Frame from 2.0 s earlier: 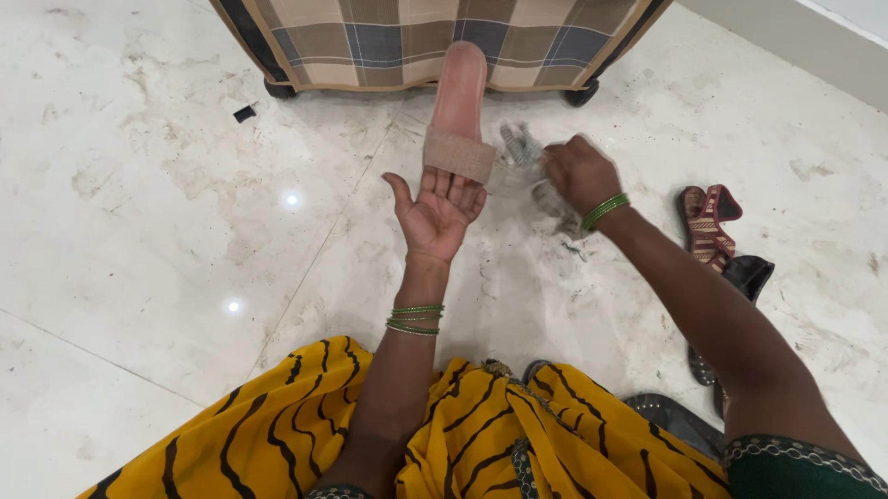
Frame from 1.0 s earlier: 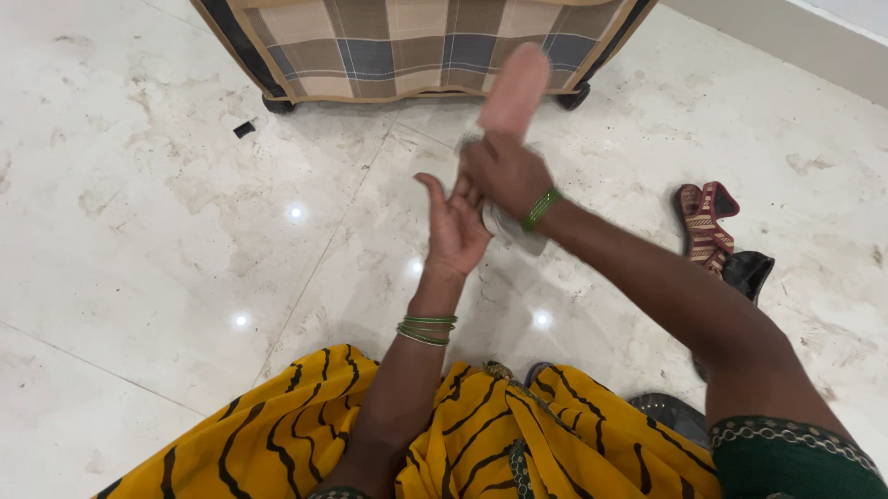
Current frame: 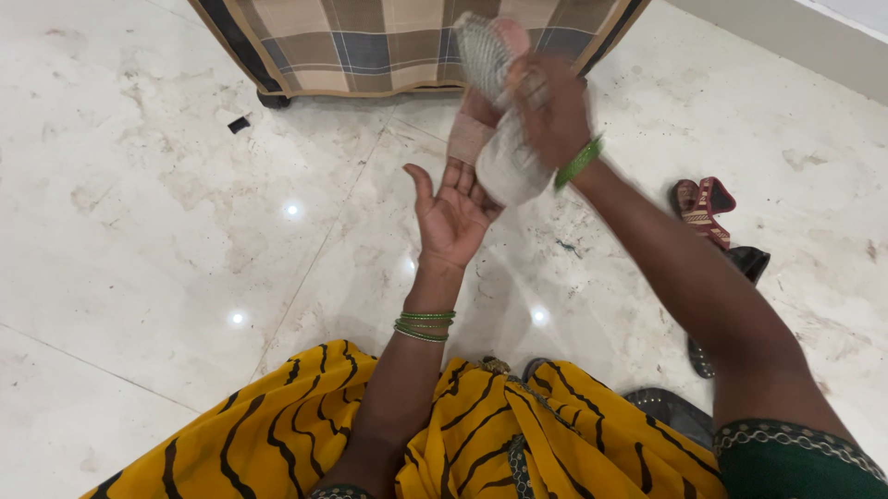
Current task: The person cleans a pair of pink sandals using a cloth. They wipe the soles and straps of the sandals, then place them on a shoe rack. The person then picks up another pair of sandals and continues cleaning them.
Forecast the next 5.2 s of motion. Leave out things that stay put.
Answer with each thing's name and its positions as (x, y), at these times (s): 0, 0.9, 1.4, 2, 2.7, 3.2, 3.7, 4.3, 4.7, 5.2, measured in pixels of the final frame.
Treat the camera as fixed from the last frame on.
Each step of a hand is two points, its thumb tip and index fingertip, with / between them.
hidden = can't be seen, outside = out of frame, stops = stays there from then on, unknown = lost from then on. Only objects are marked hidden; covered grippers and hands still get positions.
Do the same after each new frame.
pink slide sandal with beige strap: (483, 111) (493, 116) (512, 143) (514, 147) (496, 166) (483, 166) (476, 172) (487, 169) (478, 192) (479, 183)
white striped cloth: (502, 111) (496, 131) (524, 115) (531, 87) (515, 147) (514, 169) (493, 164) (504, 145) (559, 149) (557, 134)
left hand: (404, 169)/(467, 148) (416, 167)/(469, 157) (422, 165)/(479, 165) (427, 168)/(480, 166) (442, 166)/(462, 162) (471, 192)/(467, 163) (467, 189)/(463, 165) (465, 186)/(462, 159) (473, 186)/(467, 169) (464, 176)/(466, 164)
right hand: (516, 95)/(519, 70) (506, 129)/(505, 100) (538, 112)/(521, 83) (526, 124)/(517, 85) (519, 134)/(506, 114) (522, 144)/(508, 126) (502, 169)/(485, 152) (516, 157)/(508, 141) (480, 165)/(473, 142) (495, 151)/(495, 137)

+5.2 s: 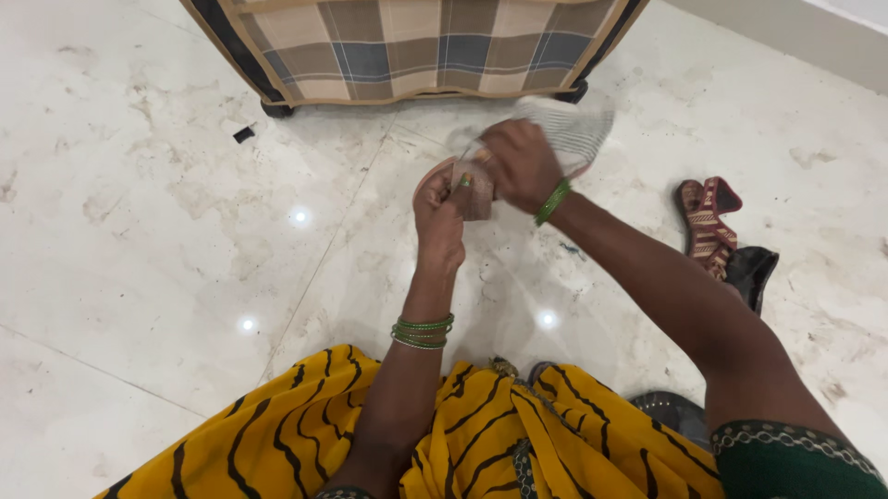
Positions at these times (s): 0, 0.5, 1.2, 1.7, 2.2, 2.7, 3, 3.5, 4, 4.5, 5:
pink slide sandal with beige strap: (479, 187) (496, 165) (508, 160) (502, 170) (469, 148) (432, 147) (461, 148) (430, 154) (445, 145) (497, 151) (462, 149)
white striped cloth: (555, 136) (550, 143) (548, 122) (514, 104) (494, 141) (524, 165) (499, 151) (488, 218) (500, 206) (504, 101) (506, 202)
left hand: (464, 180)/(465, 168) (456, 178)/(455, 168) (456, 196)/(458, 191) (481, 202)/(500, 197) (463, 196)/(479, 188) (431, 189)/(448, 181) (469, 191)/(482, 190) (436, 186)/(453, 180) (451, 186)/(467, 178) (484, 191)/(499, 187) (464, 192)/(480, 186)
right hand: (493, 155)/(494, 140) (568, 100)/(566, 104) (587, 85)/(590, 72) (533, 93)/(535, 69) (508, 149)/(496, 136) (533, 147)/(530, 125) (506, 135)/(504, 111) (499, 189)/(500, 167) (506, 169)/(506, 149) (512, 90)/(514, 70) (511, 164)/(516, 154)

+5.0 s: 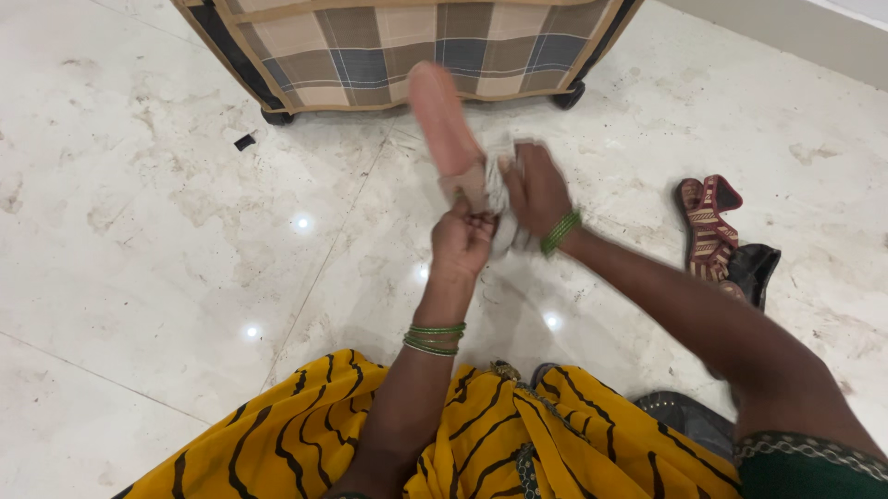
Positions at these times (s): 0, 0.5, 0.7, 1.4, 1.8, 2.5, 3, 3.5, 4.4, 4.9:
pink slide sandal with beige strap: (457, 150) (451, 142) (440, 158) (476, 184) (464, 179) (450, 183) (464, 189) (483, 188) (487, 191) (471, 189)
white striped cloth: (501, 202) (498, 168) (499, 216) (570, 163) (506, 141) (492, 159) (474, 147) (503, 125) (525, 149) (526, 217)
left hand: (459, 193)/(475, 187) (455, 187)/(467, 179) (445, 190)/(457, 183) (501, 194)/(489, 195) (452, 168)/(462, 143) (410, 165)/(464, 148) (408, 181)/(475, 156) (473, 173)/(509, 176) (457, 177)/(488, 163) (445, 171)/(454, 153)
right hand: (504, 164)/(509, 154) (505, 154)/(509, 141) (481, 218)/(501, 180) (538, 150)/(524, 120) (509, 115)/(517, 110) (488, 164)/(500, 139) (480, 176)/(483, 148) (494, 161)/(490, 129) (531, 116)/(536, 116) (525, 169)/(527, 166)

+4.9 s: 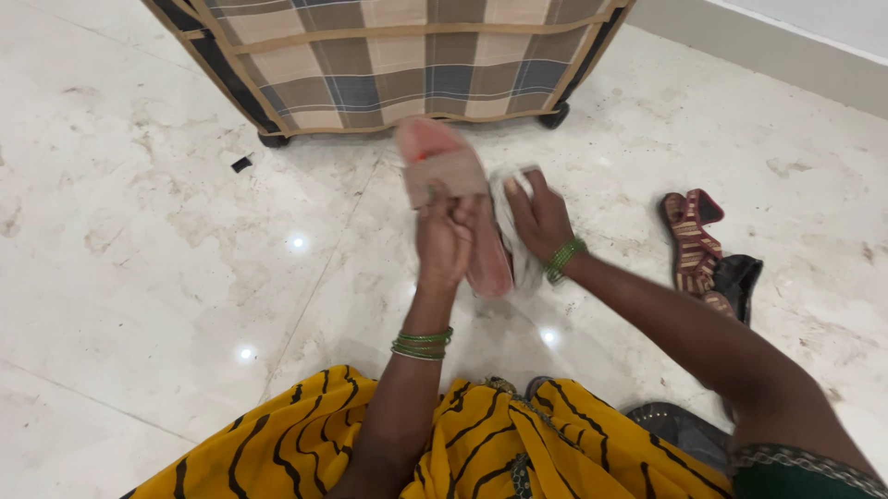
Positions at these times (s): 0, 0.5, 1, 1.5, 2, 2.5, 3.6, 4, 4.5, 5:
pink slide sandal with beige strap: (459, 202) (434, 191) (464, 131) (477, 163) (473, 162) (417, 162) (442, 126) (448, 138) (441, 140) (448, 140)
white striped cloth: (513, 229) (511, 265) (525, 237) (512, 139) (505, 149) (499, 251) (454, 182) (456, 172) (457, 176) (463, 131)
left hand: (433, 186)/(442, 168) (405, 179)/(414, 158) (466, 183)/(449, 180) (477, 193)/(484, 187) (479, 191)/(484, 184) (434, 186)/(425, 180) (434, 189)/(452, 170) (445, 188)/(448, 165) (433, 185)/(444, 163) (447, 181)/(452, 160)
right hand: (510, 182)/(513, 180) (494, 231)/(499, 218) (497, 201)/(502, 172) (516, 102)/(511, 110) (496, 130)/(502, 122) (484, 218)/(498, 207) (458, 195)/(455, 147) (453, 157)/(453, 121) (462, 167)/(464, 137) (462, 138)/(459, 109)

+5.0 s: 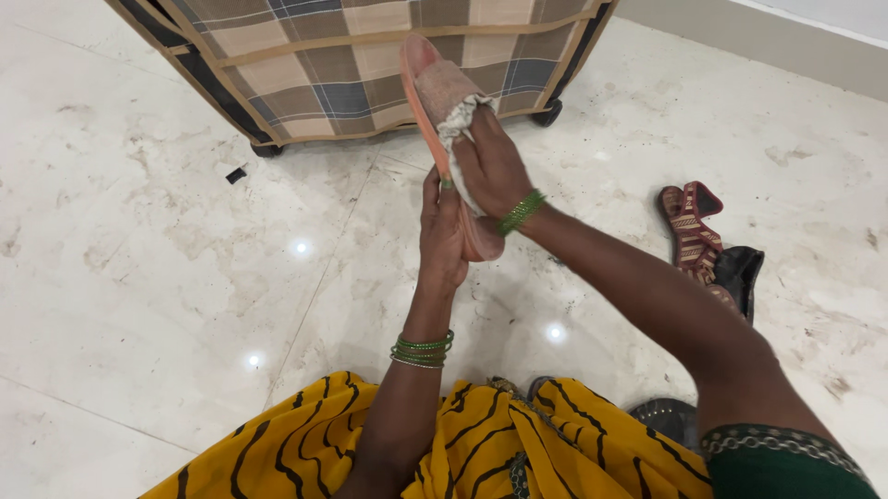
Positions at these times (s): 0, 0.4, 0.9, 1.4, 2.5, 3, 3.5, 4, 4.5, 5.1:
pink slide sandal with beige strap: (447, 143) (433, 142) (403, 154) (401, 158) (456, 171) (470, 171) (523, 218) (508, 193) (472, 181) (459, 176)
white striped cloth: (461, 133) (441, 153) (437, 221) (418, 190) (488, 146) (509, 140) (552, 164) (539, 121) (514, 187) (499, 193)
left hand: (446, 184)/(451, 162) (428, 184)/(438, 163) (393, 177)/(414, 162) (393, 204)/(420, 180) (457, 188)/(469, 177) (469, 190)/(481, 182) (506, 232)/(503, 207) (499, 215)/(496, 193) (475, 201)/(473, 188) (465, 198)/(455, 182)
right hand: (459, 140)/(456, 111) (460, 180)/(443, 140) (448, 267)/(429, 228) (428, 257)/(411, 226) (498, 118)/(479, 112) (523, 138)/(513, 126) (500, 132)/(506, 126) (552, 91)/(539, 98) (530, 169)/(530, 167) (508, 166)/(510, 159)

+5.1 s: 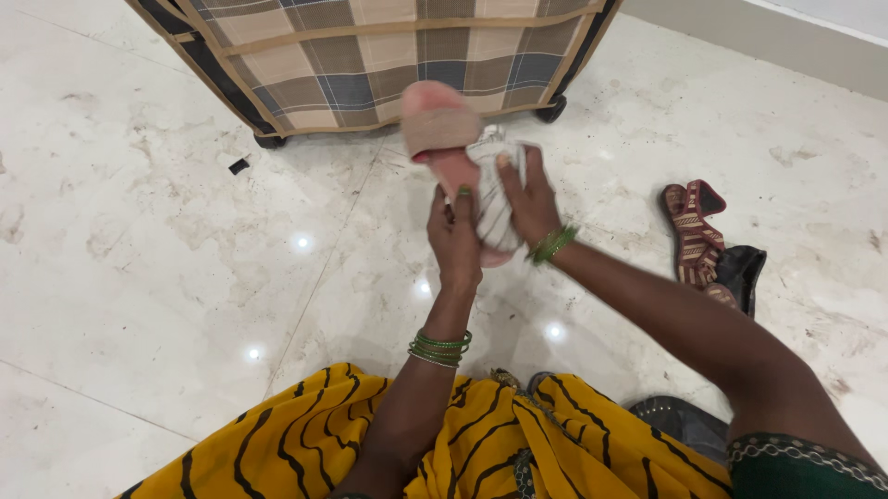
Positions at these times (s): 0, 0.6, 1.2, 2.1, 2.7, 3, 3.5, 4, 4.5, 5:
pink slide sandal with beige strap: (457, 171) (463, 150) (523, 174) (529, 163) (484, 144) (528, 141) (508, 154) (536, 150) (532, 166) (542, 197)
white striped cloth: (495, 187) (548, 146) (593, 111) (576, 130) (515, 203) (588, 68) (542, 171) (598, 91) (604, 94) (528, 180)
left hand: (462, 192)/(452, 177) (380, 199)/(422, 166) (438, 205)/(451, 187) (484, 193)/(483, 173) (452, 187)/(463, 174) (484, 191)/(491, 175) (471, 191)/(476, 178) (490, 189)/(492, 171) (482, 195)/(482, 169) (507, 213)/(497, 172)
right hand: (505, 160)/(507, 153) (539, 139)/(542, 122) (585, 110)/(577, 91) (570, 128)/(584, 113) (527, 189)/(541, 162) (594, 58)/(606, 36) (553, 155)/(561, 136) (600, 90)/(608, 75) (605, 74)/(601, 71) (511, 156)/(519, 155)

